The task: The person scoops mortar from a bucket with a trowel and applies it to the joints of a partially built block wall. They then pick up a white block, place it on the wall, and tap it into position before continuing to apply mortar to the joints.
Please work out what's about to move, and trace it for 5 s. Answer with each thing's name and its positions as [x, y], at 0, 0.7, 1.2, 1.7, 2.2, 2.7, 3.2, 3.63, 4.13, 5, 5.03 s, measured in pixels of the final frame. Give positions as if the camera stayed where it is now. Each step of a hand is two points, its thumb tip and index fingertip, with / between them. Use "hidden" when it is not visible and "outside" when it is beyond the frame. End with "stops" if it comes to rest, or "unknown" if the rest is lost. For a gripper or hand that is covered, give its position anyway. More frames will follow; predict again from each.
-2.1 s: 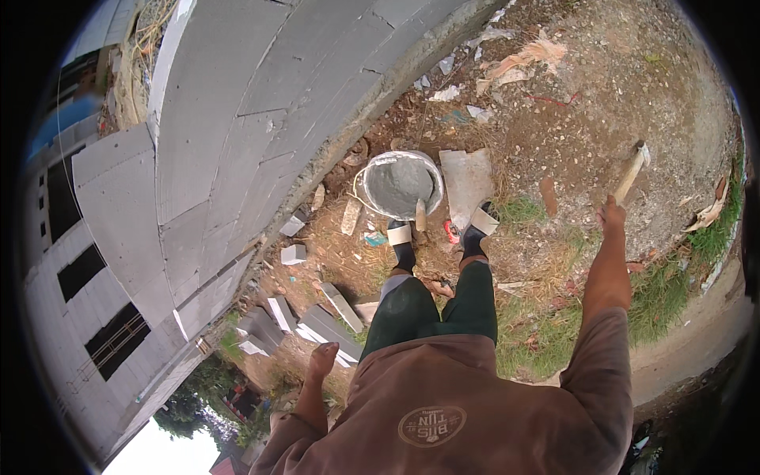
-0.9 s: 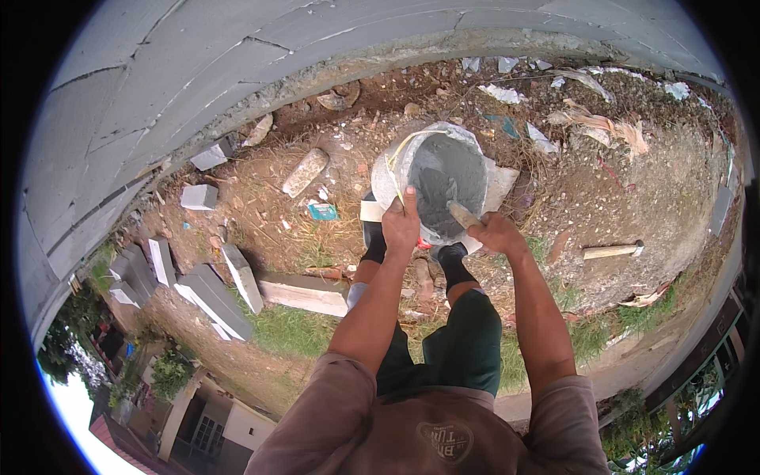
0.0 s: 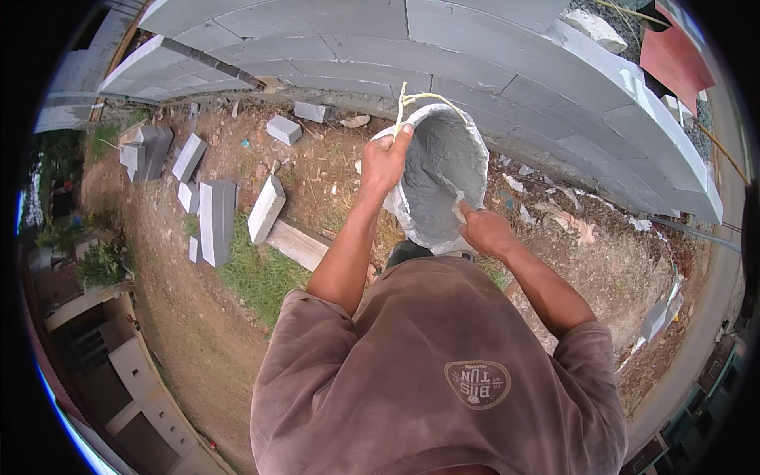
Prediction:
white mortar bucket: [437, 176] [416, 142] [407, 144] [413, 147] [428, 151] [430, 159] [447, 154] [500, 139] [578, 135] [528, 135] [525, 135]
wooden-handled trowel: [452, 196] [413, 178] [421, 180] [441, 170] [468, 142] [432, 176] [471, 161] [517, 154] [565, 167] [589, 63] [586, 59]
left hand: [408, 128]/[395, 161] [370, 98]/[360, 127] [367, 101]/[358, 131] [375, 106]/[364, 137] [406, 116]/[387, 143] [408, 124]/[388, 149] [431, 116]/[410, 142] [492, 100]/[468, 125] [573, 90]/[557, 114] [501, 107]/[497, 140] [497, 109]/[493, 143]
right hand: [463, 229]/[462, 207] [445, 207]/[430, 188] [456, 208]/[442, 187] [472, 212]/[460, 191] [485, 185]/[488, 163] [453, 216]/[451, 195] [479, 209]/[481, 188] [540, 188]/[541, 179] [587, 188]/[581, 183] [615, 101]/[615, 82] [612, 104]/[612, 85]

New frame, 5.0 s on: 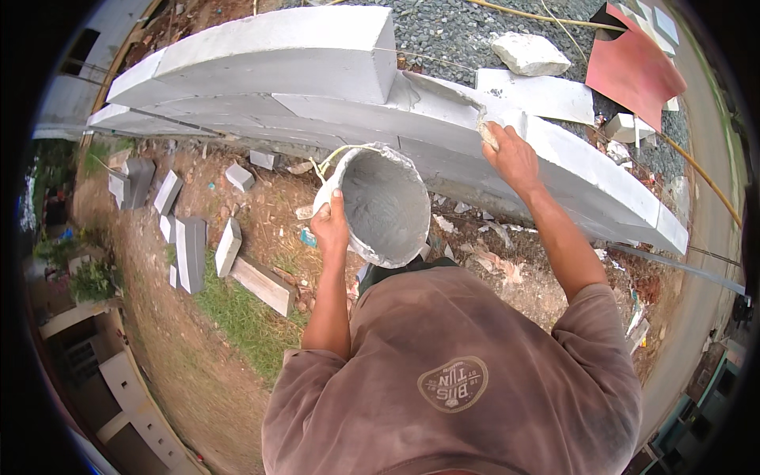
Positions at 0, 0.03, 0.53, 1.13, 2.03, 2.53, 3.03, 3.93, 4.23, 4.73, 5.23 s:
white mortar bucket: [378, 205] [375, 205] [354, 221] [357, 212] [350, 217] [368, 213] [412, 202] [402, 207] [394, 210] stops
wooden-handled trowel: [463, 104] [460, 101] [483, 127] [447, 124] [419, 154] [461, 198] [419, 229] [519, 163] [558, 180] [472, 125] [486, 154]
left hand: [336, 191]/[336, 221] [333, 194]/[334, 223] [306, 217]/[313, 244] [312, 209]/[320, 233] [304, 214]/[308, 239] [332, 195]/[326, 224] [385, 171]/[366, 200] [364, 186]/[359, 211] [357, 192]/[349, 217] stops
right hand: [489, 146]/[491, 122] [486, 149]/[488, 125] [502, 178]/[504, 154] [440, 181]/[457, 152] [434, 207]/[444, 178] [464, 250]/[472, 232] [438, 247]/[441, 252] [533, 200]/[539, 181] [548, 221]/[561, 207] [477, 177]/[491, 152] [501, 201]/[512, 178]

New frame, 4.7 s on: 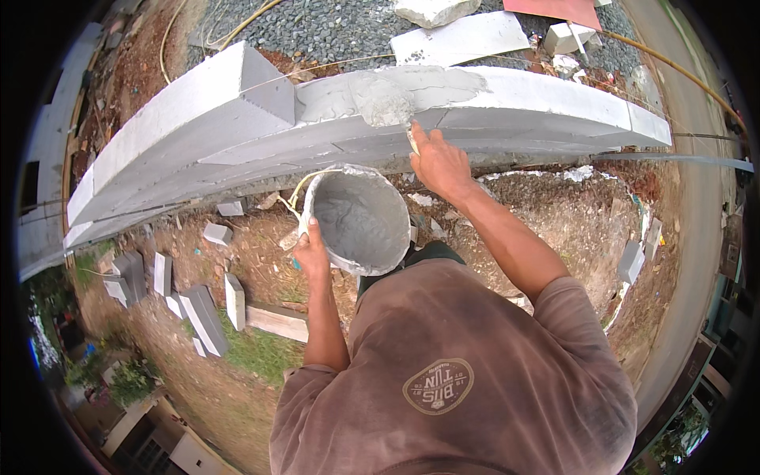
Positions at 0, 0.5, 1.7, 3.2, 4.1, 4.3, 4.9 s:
white mortar bucket: [356, 221] [355, 221] [369, 214] [378, 209] [385, 211] [386, 211] [405, 204]
wooden-handled trowel: [392, 107] [422, 127] [402, 191] [520, 92] [455, 144] [489, 138] [445, 198]
left hand: [311, 220]/[315, 245] [313, 220]/[318, 244] [352, 196]/[340, 230] [338, 202]/[337, 228] [342, 204]/[340, 230] [344, 203]/[342, 229] [385, 192]/[369, 220]
right hand: [418, 157]/[423, 125] [456, 168]/[457, 140] [428, 217]/[436, 210] [522, 131]/[529, 124] [468, 193]/[476, 174] [490, 185]/[501, 167] [469, 228]/[473, 223]

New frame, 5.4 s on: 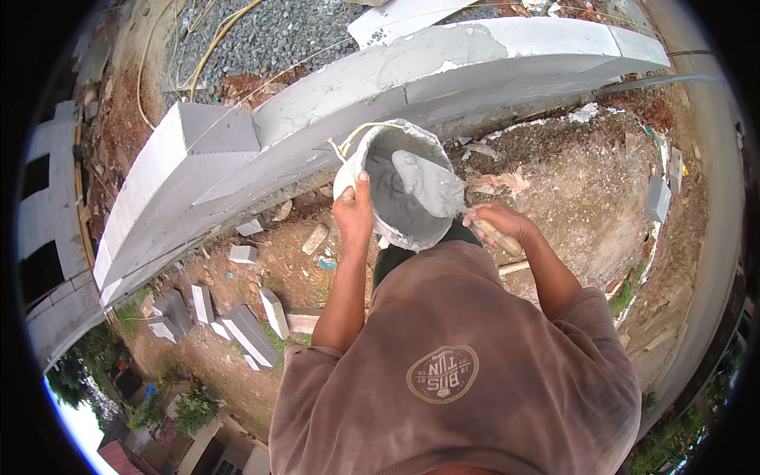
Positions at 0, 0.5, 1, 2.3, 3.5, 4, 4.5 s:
white mortar bucket: [398, 186] [398, 187] [382, 196] [365, 200] [333, 231] [308, 256] [298, 293]
wooden-handled trowel: [439, 192] [511, 76] [509, 68] [494, 92] [368, 232] [294, 156] [289, 151]
left hand: [362, 176]/[359, 209] [354, 184]/[355, 211] [340, 196]/[342, 225] [319, 210]/[326, 238] [288, 228]/[298, 253] [266, 270]/[277, 286] [261, 305]/[274, 314]
right hand: [473, 213]/[470, 223] [512, 123]/[523, 112] [512, 121]/[524, 106] [487, 139]/[501, 125] [395, 248]/[405, 243] [304, 214]/[311, 199] [284, 204]/[297, 183]

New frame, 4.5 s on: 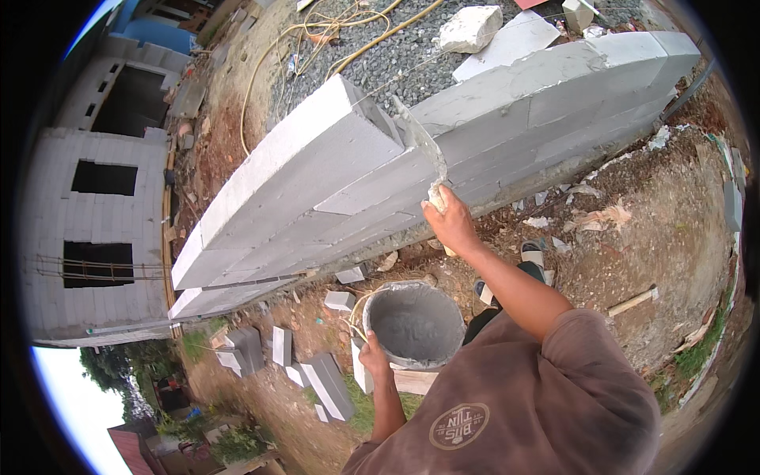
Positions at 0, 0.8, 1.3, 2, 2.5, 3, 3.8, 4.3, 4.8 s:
white mortar bucket: [413, 324] [430, 293] [429, 307] [421, 282] [423, 273] [425, 290] [427, 287] [421, 292] [428, 291]
wooden-handled trowel: [432, 154] [398, 139] [399, 177] [451, 260] [449, 258] [417, 172] [395, 136] [381, 145] [439, 196]
left hand: [368, 332]/[381, 345] [383, 305]/[395, 314] [384, 308]/[395, 327] [388, 286]/[391, 310] [375, 279]/[385, 299] [376, 293]/[386, 311] [382, 300]/[394, 309] [381, 299]/[392, 316] [383, 305]/[397, 318]
right hand: [425, 207]/[437, 189] [398, 192]/[410, 178] [398, 244]/[413, 213] [468, 280]/[481, 275] [477, 279]/[484, 287] [411, 220]/[427, 203] [397, 183]/[410, 169] [372, 217]/[390, 187] [441, 256]/[451, 227]

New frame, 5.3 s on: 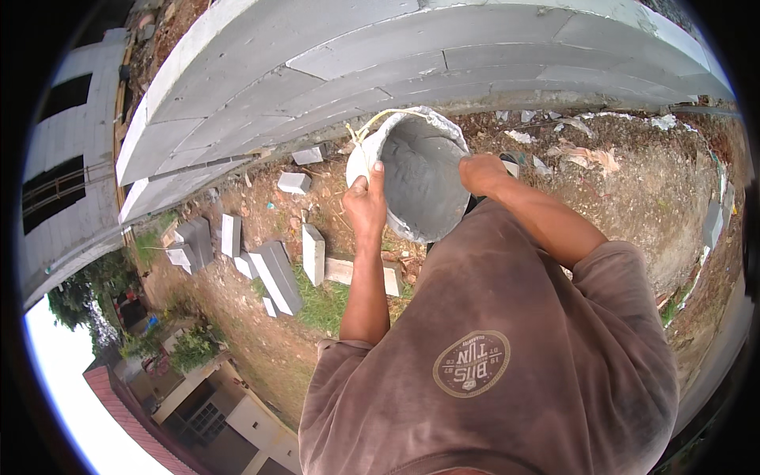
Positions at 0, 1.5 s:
wooden-handled trowel: [445, 152] [522, 6]
left hand: [377, 165]/[372, 198] [391, 162]/[406, 187]
right hand: [468, 177]/[472, 172] [528, 73]/[522, 48]

